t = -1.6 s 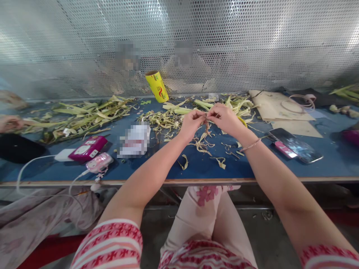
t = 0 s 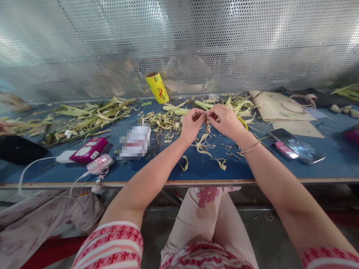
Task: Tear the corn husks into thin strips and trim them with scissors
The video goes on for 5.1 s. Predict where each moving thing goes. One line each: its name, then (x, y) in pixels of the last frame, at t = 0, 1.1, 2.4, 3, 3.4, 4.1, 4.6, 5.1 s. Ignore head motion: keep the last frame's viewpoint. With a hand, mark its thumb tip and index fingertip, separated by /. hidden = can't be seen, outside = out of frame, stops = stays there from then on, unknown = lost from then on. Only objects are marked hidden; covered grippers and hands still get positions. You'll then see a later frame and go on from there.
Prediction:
right hand: (209, 117)/(208, 119) (210, 114)/(209, 115) (207, 114)/(209, 116) (211, 112)/(210, 115) (211, 112)/(209, 115) (213, 111)/(211, 113) (212, 112)/(211, 115) (212, 115)/(211, 116)

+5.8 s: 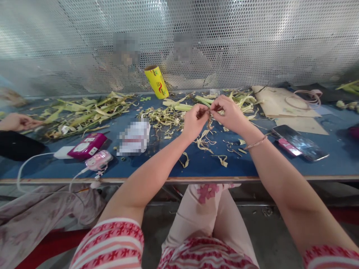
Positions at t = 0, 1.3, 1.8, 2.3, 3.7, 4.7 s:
left hand: (208, 112)/(208, 112) (211, 112)/(211, 113) (211, 112)/(210, 113) (211, 112)/(210, 110) (207, 107)/(207, 108) (205, 105)/(203, 107)
right hand: (211, 112)/(211, 112) (213, 108)/(213, 112) (213, 107)/(214, 108) (213, 106)/(212, 107) (212, 106)/(211, 103) (210, 113)/(208, 109)

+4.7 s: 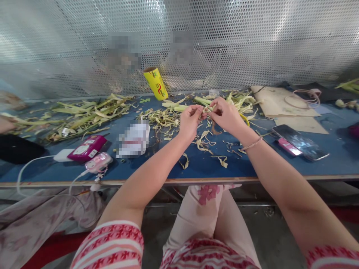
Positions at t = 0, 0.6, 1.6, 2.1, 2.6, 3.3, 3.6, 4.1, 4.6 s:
left hand: (204, 106)/(202, 108) (200, 105)/(200, 106) (200, 104)/(198, 109) (207, 108)/(205, 109) (207, 112)/(203, 109) (208, 113)/(202, 109) (210, 113)/(201, 109) stops
right hand: (210, 114)/(207, 110) (209, 116)/(202, 113) (209, 122)/(202, 121) (204, 120)/(203, 105) (209, 116)/(204, 109) (208, 114)/(204, 112) (208, 115)/(204, 114) (213, 114)/(211, 115) (212, 115)/(210, 117)

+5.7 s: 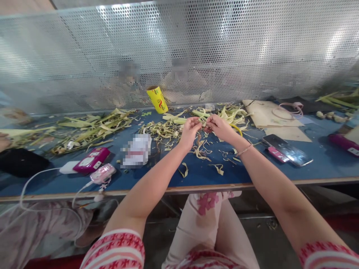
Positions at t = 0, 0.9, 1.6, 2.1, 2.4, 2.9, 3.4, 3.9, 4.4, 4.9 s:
left hand: (203, 123)/(198, 119) (204, 122)/(200, 124) (207, 128)/(205, 130) (205, 125)/(197, 130) (206, 123)/(198, 130) (208, 125)/(200, 131) (209, 125)/(199, 133) (202, 123)/(200, 128) (201, 124)/(201, 127) (203, 125)/(205, 127)
right hand: (206, 124)/(207, 125) (205, 124)/(208, 128) (208, 121)/(213, 128) (208, 119)/(214, 128) (208, 117)/(216, 125) (208, 118)/(215, 125) (207, 117)/(215, 124) (210, 121)/(214, 126) (204, 128)/(204, 131) (206, 126)/(205, 127)

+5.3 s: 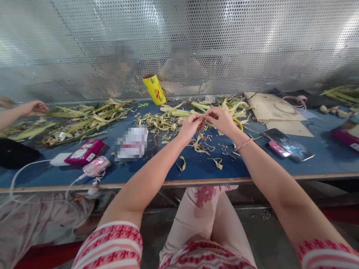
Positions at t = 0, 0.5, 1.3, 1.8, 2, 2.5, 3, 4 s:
right hand: (204, 116)/(205, 118) (204, 116)/(205, 116) (205, 118)/(199, 120) (206, 116)/(200, 113) (205, 116)/(202, 118) (205, 116)/(204, 118) (208, 114)/(204, 117) (207, 116)/(199, 117)

